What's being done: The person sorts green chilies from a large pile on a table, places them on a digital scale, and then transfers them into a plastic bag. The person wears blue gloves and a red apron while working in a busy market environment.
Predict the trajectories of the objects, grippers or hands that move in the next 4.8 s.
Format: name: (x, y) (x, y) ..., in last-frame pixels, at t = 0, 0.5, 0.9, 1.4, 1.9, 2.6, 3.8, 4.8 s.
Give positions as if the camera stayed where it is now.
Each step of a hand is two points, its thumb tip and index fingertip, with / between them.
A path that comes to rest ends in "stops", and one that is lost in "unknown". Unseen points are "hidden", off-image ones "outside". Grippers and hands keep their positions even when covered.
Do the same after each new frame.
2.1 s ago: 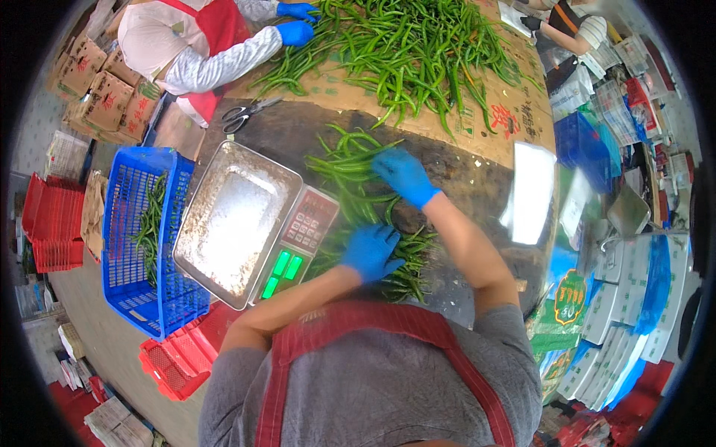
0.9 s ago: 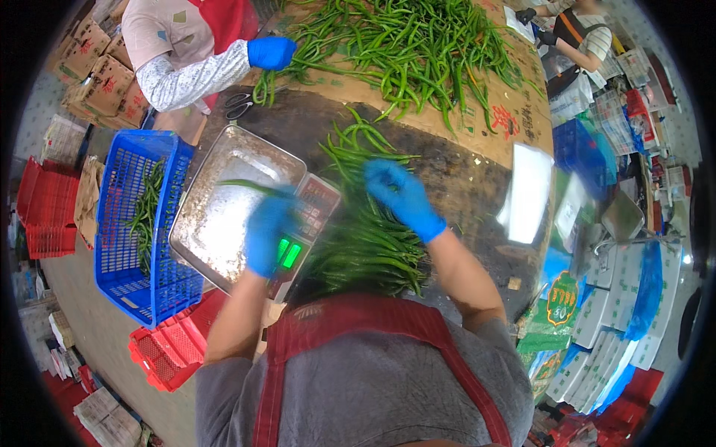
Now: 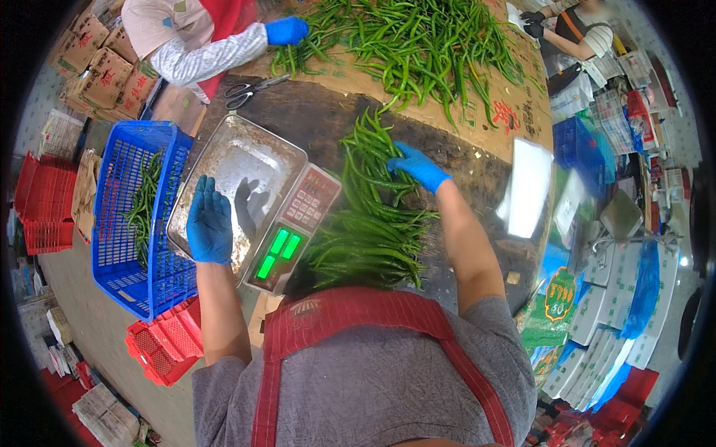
small pile of green chilies: (370, 206) (372, 207) (372, 205) (375, 208) (371, 206) (377, 208) (372, 223) (411, 204)
long green chili: hidden hidden hidden (363, 159) (284, 131) hidden hidden hidden
left hand: (199, 196)/(204, 178) (239, 194)/(247, 178) (351, 151)/(345, 139) (363, 153)/(370, 149) (203, 140)/(212, 131) (290, 193)/(297, 181) (320, 296)/(321, 289) (286, 286)/(294, 280)
right hand: (389, 161)/(386, 143) (398, 163)/(389, 151) (397, 169)/(390, 153) (400, 173)/(392, 158) (401, 173)/(396, 158) (403, 171)/(396, 167) (387, 203)/(381, 178) (427, 162)/(435, 141)

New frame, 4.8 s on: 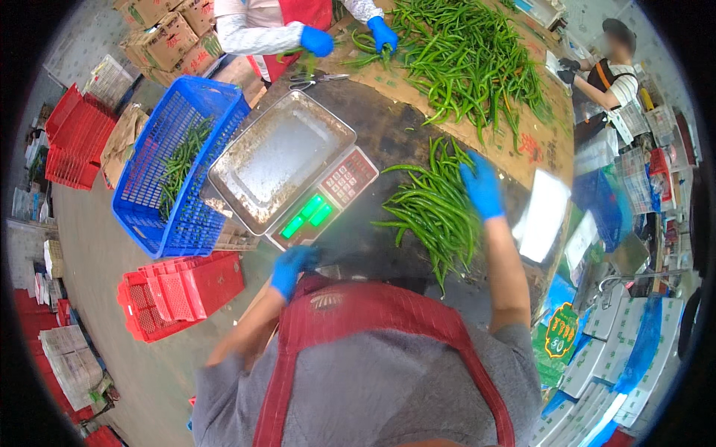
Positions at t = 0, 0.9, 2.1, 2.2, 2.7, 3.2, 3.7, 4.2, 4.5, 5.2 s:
handful of green chilies: hidden hidden hidden hidden hidden hidden hidden (443, 202) (461, 207) (456, 204)
left hand: (305, 252)/(314, 250) (238, 188)/(247, 182) (290, 241)/(300, 247) (294, 242)/(303, 246) (292, 247)/(300, 245) (304, 246)/(312, 243) (329, 250)/(336, 250) (334, 251)/(340, 249) (331, 252)/(338, 251) (330, 255)/(337, 252)
right hand: (458, 168)/(467, 153) (364, 183)/(365, 175) (370, 262)/(369, 249) (361, 246)/(365, 229) (354, 196)/(363, 183) (351, 207)/(366, 186) (436, 236)/(458, 195) (457, 222)/(468, 190) (480, 218)/(480, 198) (471, 223)/(445, 206)

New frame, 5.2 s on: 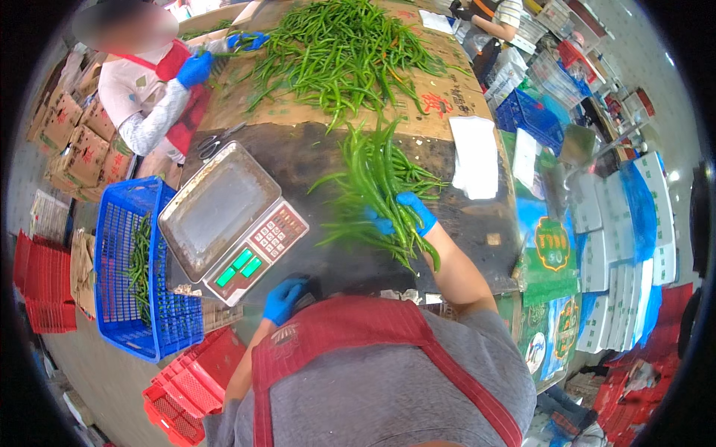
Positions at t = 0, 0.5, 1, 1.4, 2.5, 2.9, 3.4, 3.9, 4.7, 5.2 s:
handful of green chilies: (378, 188) (308, 201) (219, 215) stops
handful of green chilies: hidden hidden hidden hidden (381, 190) (418, 155) (305, 141) (214, 205) stops
left hand: (299, 289)/(304, 283) (287, 295)/(293, 290) (274, 286)/(276, 278) (282, 281)/(287, 274) (302, 290)/(305, 284) (300, 290)/(303, 284) (301, 284)/(304, 278) (285, 279)/(289, 273) (302, 277)/(305, 270) (305, 285)/(308, 280)
right hand: (399, 197)/(369, 195) (318, 210)/(295, 208) (243, 214)/(214, 194) (324, 205)/(312, 168) (407, 201)/(402, 181) (419, 184)/(411, 173) (327, 171)/(317, 155) (233, 214)/(214, 180) (380, 210)/(386, 178) (385, 206)/(395, 190)

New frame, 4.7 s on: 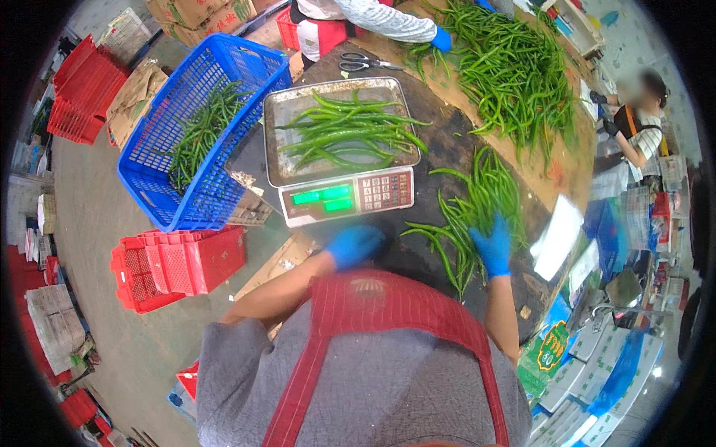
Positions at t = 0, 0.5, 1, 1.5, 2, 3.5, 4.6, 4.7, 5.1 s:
small bunch of green chilies: hidden (487, 209) (502, 197) (359, 114) (362, 123) stops
left hand: (377, 242)/(382, 237) (374, 251)/(378, 247) (369, 253)/(373, 248) (374, 245)/(378, 240) (375, 237)/(379, 232) (391, 264)/(396, 259) (362, 255)/(370, 246) (365, 256)/(373, 248) (375, 263)/(381, 256)
right hand: (473, 230)/(495, 208) (475, 227)/(490, 220) (501, 222)/(512, 210) (383, 123)/(383, 100) (413, 125)/(413, 108) (481, 211)/(486, 201) (448, 258)/(451, 258) (447, 258)/(450, 258) (441, 263)/(446, 261)

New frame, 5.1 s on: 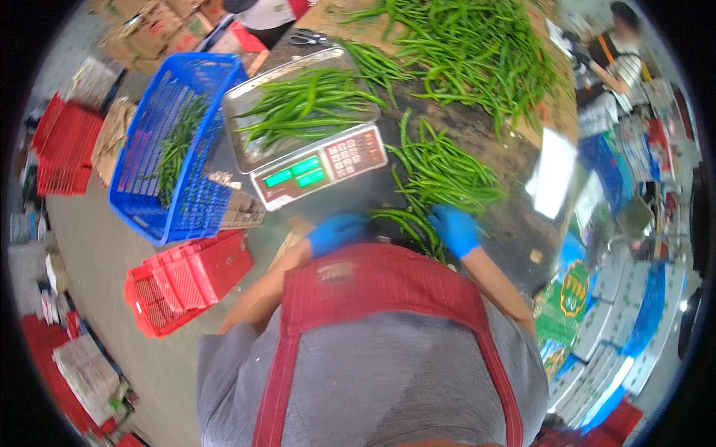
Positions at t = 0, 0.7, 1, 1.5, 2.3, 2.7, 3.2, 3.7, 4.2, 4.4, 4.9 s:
stack of white plastic bags: (553, 172) (553, 172) (553, 172) (553, 172) (553, 172) (553, 172) (553, 172) (553, 172) (550, 171) (548, 171) (553, 236)
long green chili: (423, 207) (432, 152) (354, 129) (151, 159) hidden hidden hidden hidden hidden hidden hidden
single green chili: hidden hidden hidden hidden (445, 172) (451, 157) (380, 98) (335, 101) hidden hidden hidden
left hand: (361, 230)/(367, 222) (424, 189)/(435, 171) (351, 158)/(372, 156) (157, 178)/(167, 160) (327, 201)/(337, 200) (338, 205)/(348, 204) (345, 205)/(354, 203) (332, 202)/(339, 201) (351, 209)/(356, 208) (357, 216)/(362, 213) (507, 185)/(508, 180)
right hand: (432, 218)/(437, 215) (448, 140)/(444, 127) (414, 151)/(405, 146) (459, 188)/(458, 180) (454, 181)/(455, 177) (473, 162)/(476, 161) (418, 117)/(419, 110) (389, 101)/(387, 90) (530, 191)/(540, 190) (546, 198)/(550, 198) (572, 240)/(567, 232)

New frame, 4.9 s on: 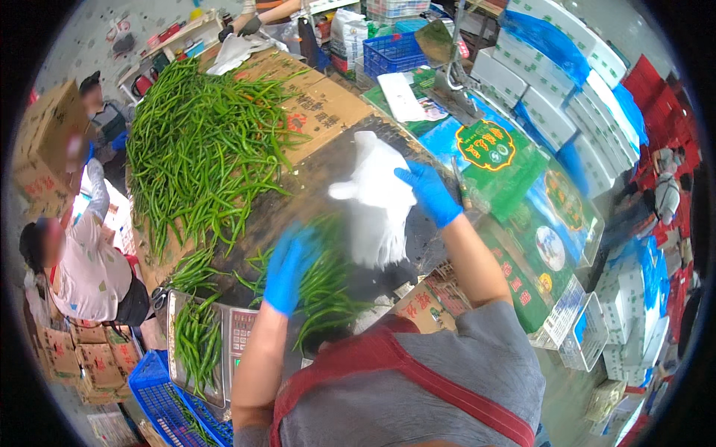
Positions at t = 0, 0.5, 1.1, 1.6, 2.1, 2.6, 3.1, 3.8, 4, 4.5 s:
stack of white plastic bags: (377, 199) (403, 208) (412, 164) (419, 222) (423, 251) (413, 255) (415, 254) (414, 262) (416, 250) (402, 234)
left hand: (295, 246)/(302, 232) (359, 208)/(363, 196) (381, 143)/(369, 108) (318, 261)/(303, 225) (430, 311)/(426, 303) (421, 319)/(426, 312) (416, 308)/(426, 304) (403, 310)/(417, 323) (311, 388)/(318, 381) (356, 376)/(361, 368)
right hand: (393, 172)/(387, 171) (430, 221)/(422, 215) (408, 185)/(382, 182) (444, 210)/(425, 196) (421, 195)/(412, 178) (394, 208)/(407, 196) (394, 202)/(403, 196) (395, 202)/(407, 200) (393, 201)/(405, 197) (391, 179)/(400, 180)

